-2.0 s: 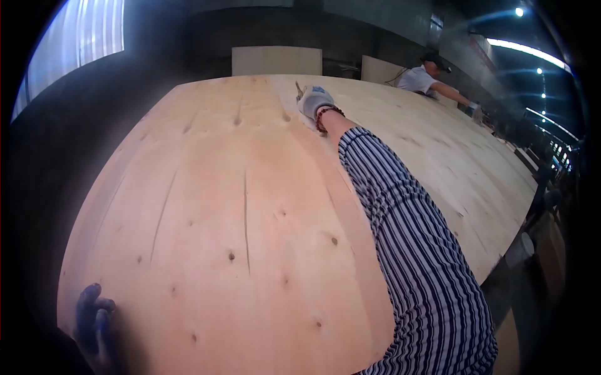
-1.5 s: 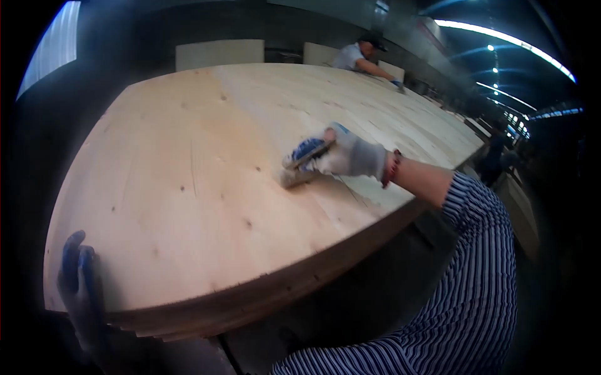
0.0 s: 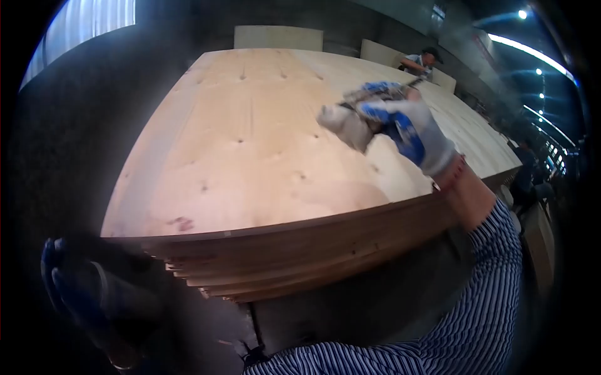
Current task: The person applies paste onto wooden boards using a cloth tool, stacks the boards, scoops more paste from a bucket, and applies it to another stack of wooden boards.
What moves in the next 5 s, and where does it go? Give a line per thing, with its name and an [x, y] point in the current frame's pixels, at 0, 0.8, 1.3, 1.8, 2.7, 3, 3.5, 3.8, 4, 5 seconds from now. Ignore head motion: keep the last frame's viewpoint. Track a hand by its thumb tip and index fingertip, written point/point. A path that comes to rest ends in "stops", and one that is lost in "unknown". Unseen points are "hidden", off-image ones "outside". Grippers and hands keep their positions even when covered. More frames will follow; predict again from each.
paste-covered applicator tool: [351, 122] [224, 195] [328, 311] [280, 372] outside outside outside outside outside outside
left hand: [58, 278]/[50, 245] [158, 251]/[162, 245] [221, 205]/[227, 203] [341, 256]/[347, 256] [349, 357]/[356, 362] outside outside outside outside [371, 364]/[384, 364]
right hand: [371, 105]/[358, 93] [226, 190]/[220, 177] [341, 319]/[341, 305] outside outside outside outside outside outside outside

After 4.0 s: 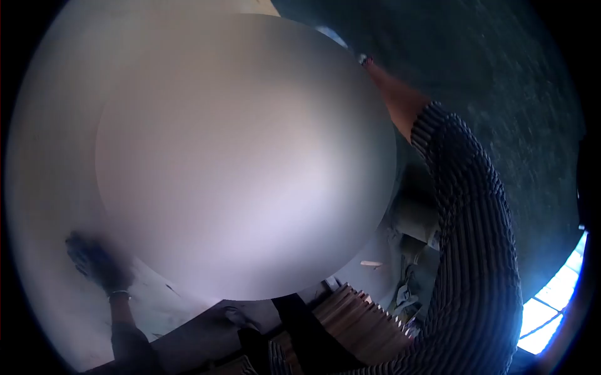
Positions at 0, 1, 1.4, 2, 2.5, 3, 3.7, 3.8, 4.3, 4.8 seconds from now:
paste-covered applicator tool: [253, 27] [157, 230] [27, 148] [165, 338] outside [127, 370] [96, 372] [88, 357] outside hidden
left hand: [94, 241]/[73, 234] [92, 341]/[82, 342] [96, 352]/[83, 352] stops
right hand: [284, 59]/[280, 51] [170, 219]/[150, 198] unknown

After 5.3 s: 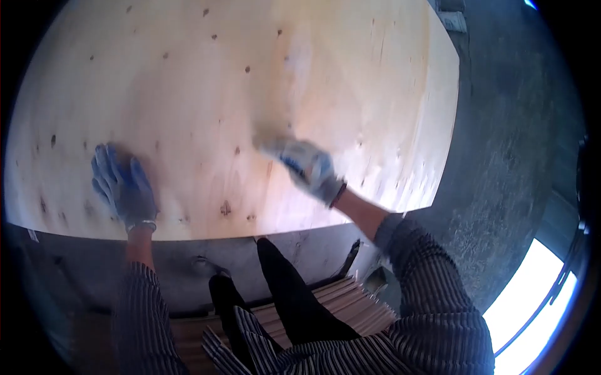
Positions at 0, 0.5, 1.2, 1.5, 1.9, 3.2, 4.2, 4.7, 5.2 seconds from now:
paste-covered applicator tool: [268, 146] [255, 216] [221, 123] [215, 251] [183, 211] [71, 265] [117, 194] [66, 256] hidden
right hand: [285, 163]/[270, 147] [263, 228]/[262, 212] [244, 145]/[228, 130] [231, 271]/[221, 258] [198, 213]/[202, 193] [79, 275]/[75, 255] [122, 198]/[129, 181] [73, 257]/[68, 235] unknown

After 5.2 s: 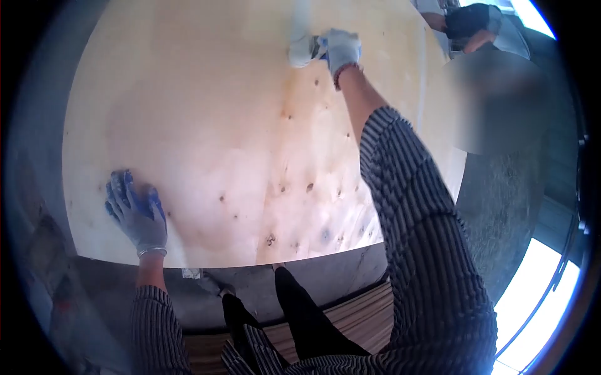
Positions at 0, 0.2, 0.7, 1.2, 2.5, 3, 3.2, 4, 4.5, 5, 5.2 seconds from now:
paste-covered applicator tool: [306, 50] [293, 69] [255, 260] [280, 188] [216, 204] [121, 248] [104, 218] hidden hidden hidden hidden
left hand: [147, 189]/[126, 172] [150, 191]/[128, 172] [149, 176]/[126, 158] [145, 179]/[122, 161] [109, 202]/[105, 173] [105, 196]/[102, 171] [46, 241]/[44, 223] unknown
right hand: [326, 47]/[326, 43] [299, 72]/[303, 69] [265, 280]/[254, 269] [293, 182]/[293, 172] [219, 211]/[219, 200] [126, 263]/[122, 242] [112, 221]/[117, 207] unknown

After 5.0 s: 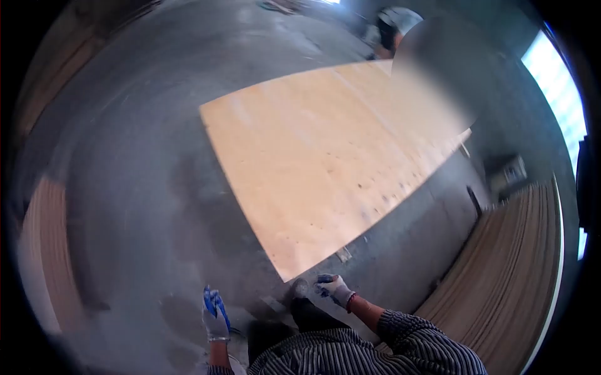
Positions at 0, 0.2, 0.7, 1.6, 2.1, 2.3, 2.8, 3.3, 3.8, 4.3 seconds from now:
large pale plywood sheet: [329, 150] [329, 150] [334, 119] [351, 156] [352, 146] [353, 145] [366, 157] [366, 171] [358, 163] [360, 142]
left hand: [216, 302]/[208, 289] [300, 176]/[294, 169] [291, 129]/[287, 133] [294, 164]/[295, 168] [287, 148]/[286, 152] [291, 143]/[290, 147] [314, 158]/[314, 162] [304, 176]/[305, 179] [292, 171]/[294, 174] [288, 142]/[291, 146]
right hand: [313, 286]/[311, 282] [376, 213]/[373, 213] [320, 166]/[320, 169] [320, 208]/[320, 212] [326, 201]/[325, 208] [328, 202]/[328, 208] [345, 214]/[343, 215] [344, 227]/[343, 230] [331, 220]/[332, 222] [327, 216]/[326, 216]

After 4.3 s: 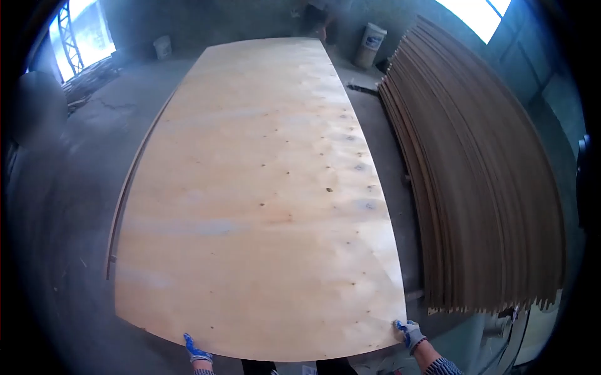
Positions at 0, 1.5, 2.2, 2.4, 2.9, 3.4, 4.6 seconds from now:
large pale plywood sheet: [258, 164] [319, 184] [305, 158] [365, 94] [542, 209] hidden [566, 262]
left hand: [186, 335]/[197, 327] [215, 355]/[229, 346] [188, 358]/[206, 353] outside/[222, 369] unknown
right hand: [398, 323]/[397, 323] [439, 346]/[439, 344] outside [519, 341]/[516, 342] [499, 299]/[492, 303] [497, 295]/[491, 301] [554, 291]/[555, 287]

